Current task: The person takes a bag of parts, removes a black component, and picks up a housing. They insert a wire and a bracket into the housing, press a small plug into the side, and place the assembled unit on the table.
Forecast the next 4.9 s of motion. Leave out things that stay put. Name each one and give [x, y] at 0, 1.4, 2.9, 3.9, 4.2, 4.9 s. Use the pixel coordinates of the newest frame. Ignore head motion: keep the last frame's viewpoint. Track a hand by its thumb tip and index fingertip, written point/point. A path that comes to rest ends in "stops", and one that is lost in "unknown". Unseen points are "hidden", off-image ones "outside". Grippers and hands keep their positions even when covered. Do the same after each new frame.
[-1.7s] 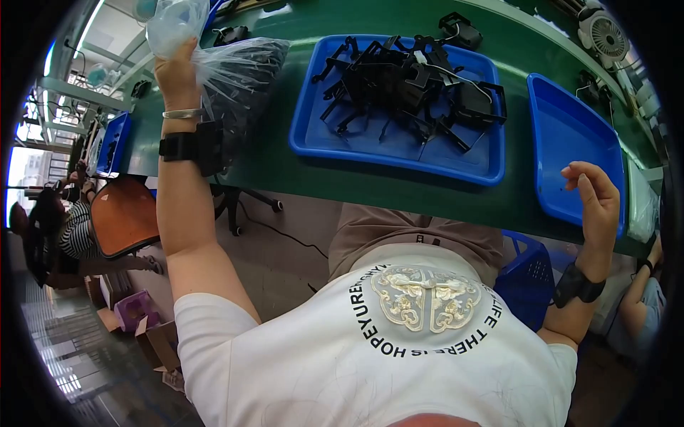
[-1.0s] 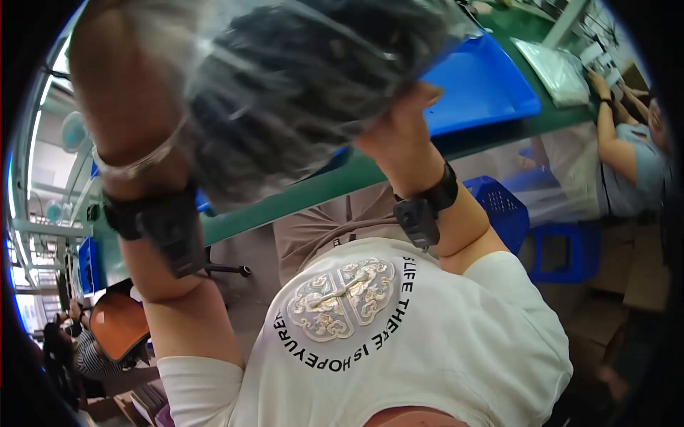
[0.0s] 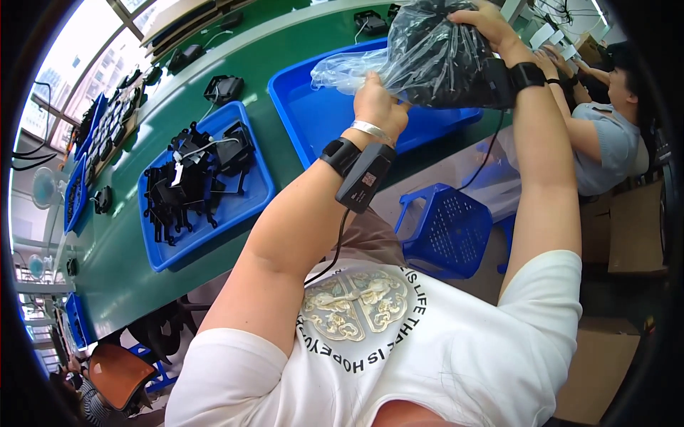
clear plastic bag of black knobs: [436, 60] [428, 70] [420, 81] [409, 90] [410, 92] [396, 91]
left hand: [372, 74]/[385, 72] [349, 66]/[354, 65] [347, 101]/[362, 93] [378, 133]/[377, 131] [381, 161]/[386, 141] [383, 156]/[383, 145]
right hand: [457, 18]/[461, 17] [384, 101]/[381, 93] [403, 100]/[407, 100] [435, 49]/[453, 41] [449, 30]/[458, 33] [424, 13]/[435, 4]

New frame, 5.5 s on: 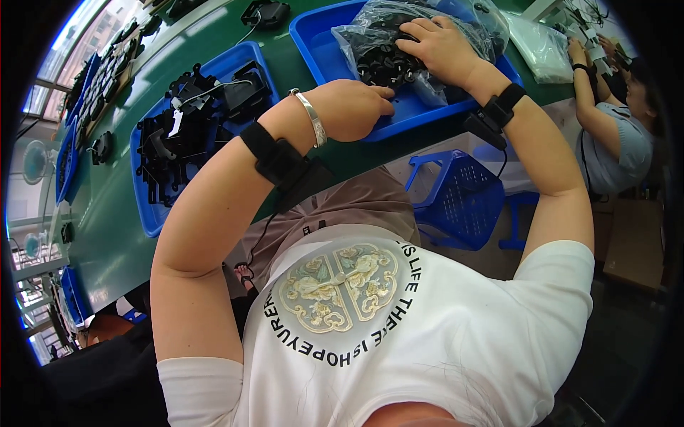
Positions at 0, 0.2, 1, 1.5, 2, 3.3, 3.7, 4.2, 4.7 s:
black wired housing with fitted bracket: [242, 92] [242, 92] [242, 92] [269, 81] [277, 102] [284, 179] [297, 190] [284, 172] [287, 174]
small black knob screw: hidden hidden hidden hidden hidden hidden [384, 113] [393, 98] [325, 156]
left hand: [367, 115]/[386, 112] [354, 123]/[371, 116] [188, 152]/[186, 150] [241, 173]/[237, 166] [288, 145]/[275, 111] [266, 174]/[269, 142] [288, 194]/[280, 148] [270, 172]/[274, 135] [278, 173]/[278, 140]
right hand: [422, 51]/[402, 41] [429, 65]/[406, 55] [344, 99]/[334, 85] [299, 75]/[298, 64] [332, 92]/[325, 80] [432, 107]/[425, 93] [393, 118]/[383, 105] [402, 94]/[391, 86] [332, 166]/[322, 142]

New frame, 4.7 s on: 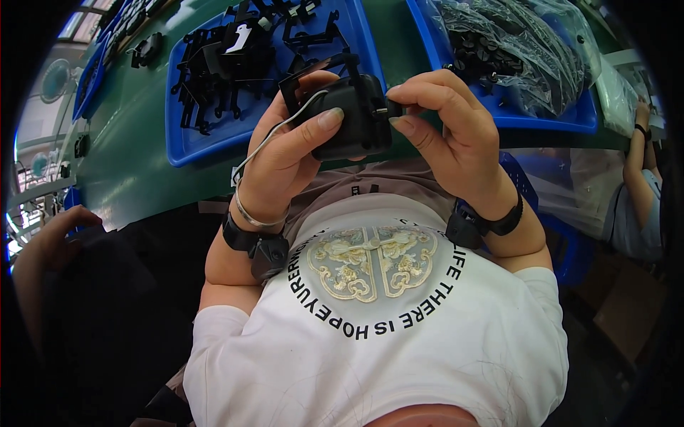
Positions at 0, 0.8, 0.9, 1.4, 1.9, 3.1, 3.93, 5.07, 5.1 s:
black wired housing with fitted bracket: [344, 115] [336, 111] [334, 109] [291, 84] [297, 78] [287, 76] [295, 86] [333, 69] [332, 69]
small black knob screw: [393, 108] [386, 101] [384, 97] [337, 42] [341, 45] [317, 51] [328, 62] [369, 51] [365, 48]
left hand: [333, 112]/[339, 76] [327, 139]/[320, 92] [256, 229]/[263, 195] [194, 229]/[210, 206] [291, 52]/[300, 40] [272, 63]/[279, 45] [290, 79]/[279, 52] [334, 65]/[317, 38] [335, 64]/[317, 37]
right hand: [397, 122]/[395, 91] [381, 108]/[393, 111] [381, 88]/[388, 113] [347, 46]/[336, 28] [346, 42]/[341, 38] [309, 23]/[330, 51] [327, 66]/[336, 74] [364, 52]/[367, 54] [364, 50]/[367, 52]

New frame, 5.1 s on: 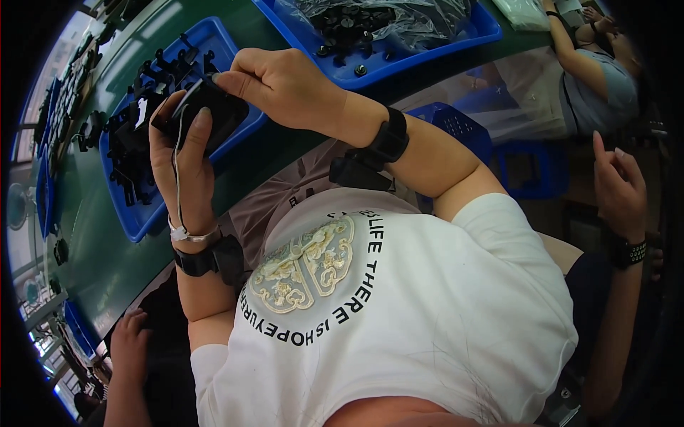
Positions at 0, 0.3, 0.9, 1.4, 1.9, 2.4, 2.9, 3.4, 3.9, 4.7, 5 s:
black wired housing with fitted bracket: [205, 114] [200, 119] [203, 129] [210, 128] [228, 126] [206, 136] [213, 139] [173, 132] [163, 139] [141, 148] [149, 139]
small black knob screw: [219, 83] [219, 89] [232, 106] [232, 92] hidden hidden hidden hidden hidden hidden hidden
left hand: [201, 111]/[184, 94] [196, 117]/[179, 99] [213, 133]/[185, 110] [225, 137]/[186, 109] [246, 136]/[206, 105] [223, 140]/[187, 115] [233, 146]/[204, 115] [194, 136]/[162, 133] [180, 136]/[144, 140] [159, 139]/[125, 153] [169, 132]/[131, 143]
right hand: [214, 88]/[227, 83] [219, 94]/[222, 82] [229, 105]/[238, 101] [233, 102]/[241, 102] [247, 85]/[235, 90] [244, 93]/[233, 110] [229, 79]/[215, 90] [218, 163]/[187, 96] [188, 127]/[176, 72] [175, 162]/[156, 97] [170, 115]/[165, 77]

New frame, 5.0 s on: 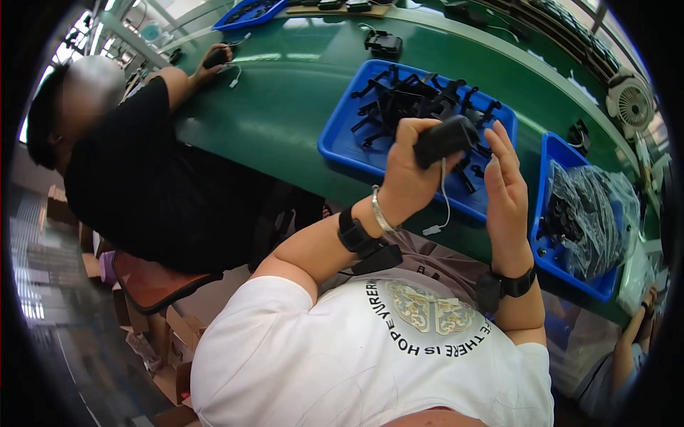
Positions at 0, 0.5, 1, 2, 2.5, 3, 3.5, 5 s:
black wired housing with fitted bracket: [446, 141] [457, 143] [467, 156] [476, 178] [482, 193] [495, 189] [502, 186] [525, 42]
left hand: [456, 155]/[438, 126] [463, 156]/[447, 129] [455, 161]/[451, 135] [480, 180]/[464, 144] [482, 212]/[483, 159] [468, 166]/[482, 164] [477, 152]/[489, 166] [423, 106]/[421, 81]
right hand: [486, 164]/[490, 130] [482, 195]/[491, 147] [469, 202]/[495, 151] [502, 185]/[494, 157] [506, 203]/[505, 176] [512, 205]/[521, 176] [516, 203]/[522, 173] [520, 50]/[529, 49]

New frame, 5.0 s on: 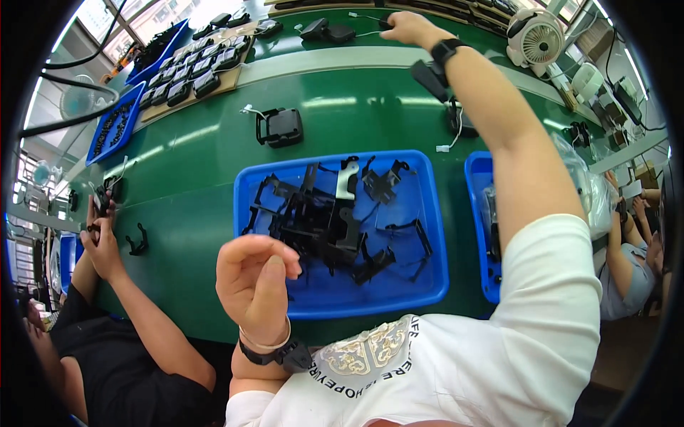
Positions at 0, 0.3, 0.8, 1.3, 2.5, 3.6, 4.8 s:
black housing with white wire: [340, 34] [334, 29] [354, 36] hidden [323, 233] [326, 251] [383, 270]
black U-shaped bracket: hidden hidden hidden hidden hidden [430, 238] [437, 269]
left hand: [279, 268]/[263, 244] [275, 266]/[267, 247] [284, 269]/[271, 250] [296, 231]/[280, 181] [286, 223]/[335, 209] [291, 230]/[335, 208] [387, 264]/[383, 232]
right hand: [383, 36]/[394, 28] [331, 36]/[350, 18] [355, 42]/[367, 22] [347, 166]/[333, 112] [494, 274]/[495, 261] [428, 233]/[433, 247] [456, 244]/[431, 240]

